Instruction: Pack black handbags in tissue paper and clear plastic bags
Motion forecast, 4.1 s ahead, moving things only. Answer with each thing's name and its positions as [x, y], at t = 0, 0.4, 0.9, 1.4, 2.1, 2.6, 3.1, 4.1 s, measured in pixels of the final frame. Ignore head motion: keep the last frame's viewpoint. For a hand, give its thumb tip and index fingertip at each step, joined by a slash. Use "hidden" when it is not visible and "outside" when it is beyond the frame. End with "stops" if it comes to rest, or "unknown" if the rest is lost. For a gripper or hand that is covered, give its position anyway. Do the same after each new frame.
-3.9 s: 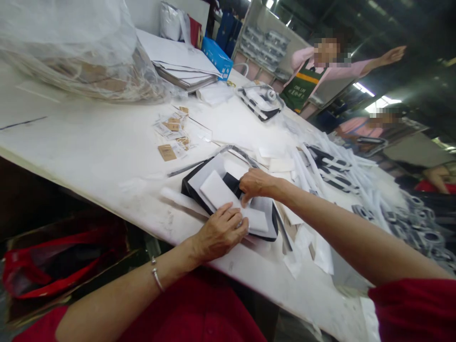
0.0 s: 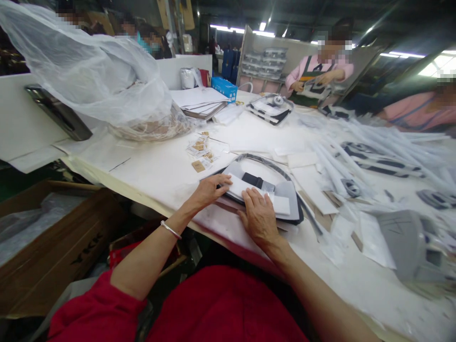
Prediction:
black handbag with white padding: [255, 191] [254, 191] [262, 194] [259, 195] [259, 190] [258, 189] [248, 186] [244, 176]
translucent white wrapping strip: hidden hidden hidden hidden hidden hidden [353, 231] [247, 229]
left hand: [229, 187]/[233, 183] [219, 203]/[232, 189] [233, 211]/[242, 203] [234, 211]/[243, 206] [237, 200]/[246, 195] [236, 197]/[245, 191] [225, 195]/[235, 186] [218, 188]/[218, 175]
right hand: [242, 208]/[241, 193] [244, 209]/[239, 194] [258, 213]/[251, 202] [257, 214]/[250, 203] [247, 199]/[243, 191] [245, 196]/[244, 194] [327, 233]/[325, 234] [248, 233]/[248, 235]

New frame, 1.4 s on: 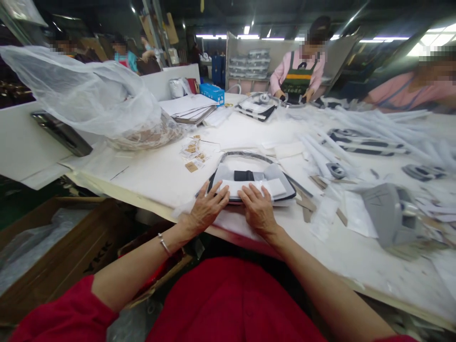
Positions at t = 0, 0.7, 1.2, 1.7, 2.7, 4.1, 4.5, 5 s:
black handbag with white padding: [248, 185] [247, 181] [245, 180] [236, 179] [232, 170] [241, 179] [242, 182] [242, 183]
translucent white wrapping strip: hidden hidden hidden [326, 203] [232, 212] [220, 228] [215, 218] [224, 167]
left hand: [222, 200]/[231, 195] [224, 190]/[232, 185] [223, 187]/[230, 181] [213, 187]/[220, 178] [207, 182]/[205, 170] [207, 186]/[214, 178] [212, 183]/[219, 181] [214, 185]/[220, 181]
right hand: [245, 201]/[237, 192] [234, 189]/[231, 183] [231, 186]/[231, 185] [305, 209]/[303, 210] [232, 215]/[234, 218] [274, 160]/[275, 162] [260, 149]/[263, 153] [235, 158]/[235, 158]

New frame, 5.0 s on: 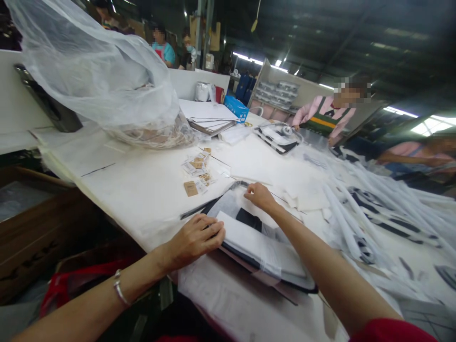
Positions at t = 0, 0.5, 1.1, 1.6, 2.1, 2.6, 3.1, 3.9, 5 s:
black handbag with white padding: [251, 237] [251, 244] [266, 240] [275, 241] [273, 240] [273, 252] [269, 251] stops
translucent white wrapping strip: [232, 201] [225, 219] [234, 231] [244, 225] [242, 223] [246, 292] [241, 298] [243, 307] [238, 284]
left hand: [217, 237]/[226, 234] [219, 238]/[231, 226] [223, 231]/[239, 222] [234, 232]/[246, 220] [234, 233]/[248, 221] [233, 265]/[251, 259] [234, 266]/[249, 259] [236, 267]/[242, 250] [233, 266]/[243, 260]
right hand: [247, 195]/[248, 195] [237, 229]/[236, 227] [240, 293]/[241, 271] [246, 278]/[243, 277] [240, 270]/[242, 277] outside outside [246, 264]/[244, 263] outside/[227, 341]

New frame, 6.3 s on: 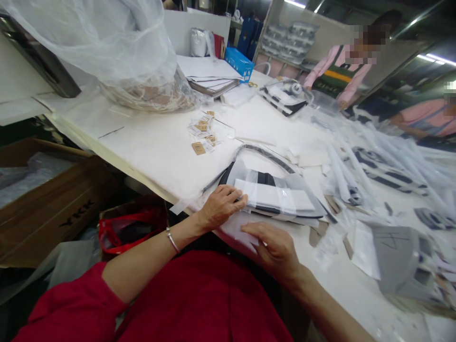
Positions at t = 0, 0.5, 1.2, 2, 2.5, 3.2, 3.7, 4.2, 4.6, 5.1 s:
translucent white wrapping strip: [246, 209] [249, 189] [250, 188] [251, 184] stops
left hand: [239, 203]/[247, 199] [250, 199]/[244, 196] [244, 190]/[243, 196] [249, 205]/[259, 196] [249, 205]/[261, 197] [253, 207]/[260, 196] [256, 207]/[263, 196] [251, 206]/[258, 198] stops
right hand: [257, 234]/[240, 233] [250, 181]/[251, 186] [251, 181]/[253, 185] [251, 178]/[254, 176] outside [446, 276]/[451, 289] outside unknown

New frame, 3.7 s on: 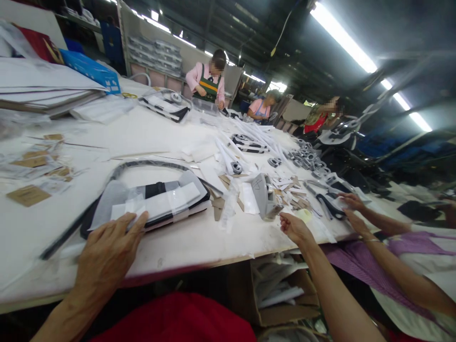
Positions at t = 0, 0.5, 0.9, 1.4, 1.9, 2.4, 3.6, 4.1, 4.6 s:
left hand: [140, 230]/[149, 212] [137, 232]/[145, 218] [138, 233]/[144, 217] [136, 233]/[142, 217] [138, 233]/[143, 218] [132, 242]/[143, 222] [129, 237]/[144, 217] [123, 240]/[143, 219] [129, 242]/[144, 217]

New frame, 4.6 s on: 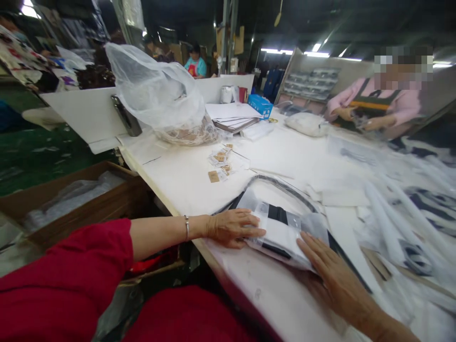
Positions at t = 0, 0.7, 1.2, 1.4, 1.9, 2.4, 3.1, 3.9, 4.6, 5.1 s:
black handbag with white padding: [276, 228] [265, 231] [265, 239] [266, 239] [271, 250] stops
brown hang tag with string: hidden hidden hidden hidden hidden [209, 176] [217, 173] [213, 174] [212, 216] [187, 222]
left hand: [246, 246]/[263, 235] [256, 258]/[261, 225] [257, 250]/[262, 226] [263, 234]/[259, 211] [264, 247]/[258, 221] [240, 198]/[243, 193] [223, 172]/[221, 169] [213, 165]/[216, 162] [230, 184]/[227, 186] [210, 197]/[217, 194]
right hand: [308, 271]/[299, 244] [275, 235]/[273, 216] [278, 245]/[278, 224] [283, 240]/[284, 220] [284, 254]/[283, 231] [286, 258]/[285, 235] [283, 255]/[283, 232] [290, 243]/[288, 226] [223, 211]/[223, 207] [235, 213]/[229, 215]

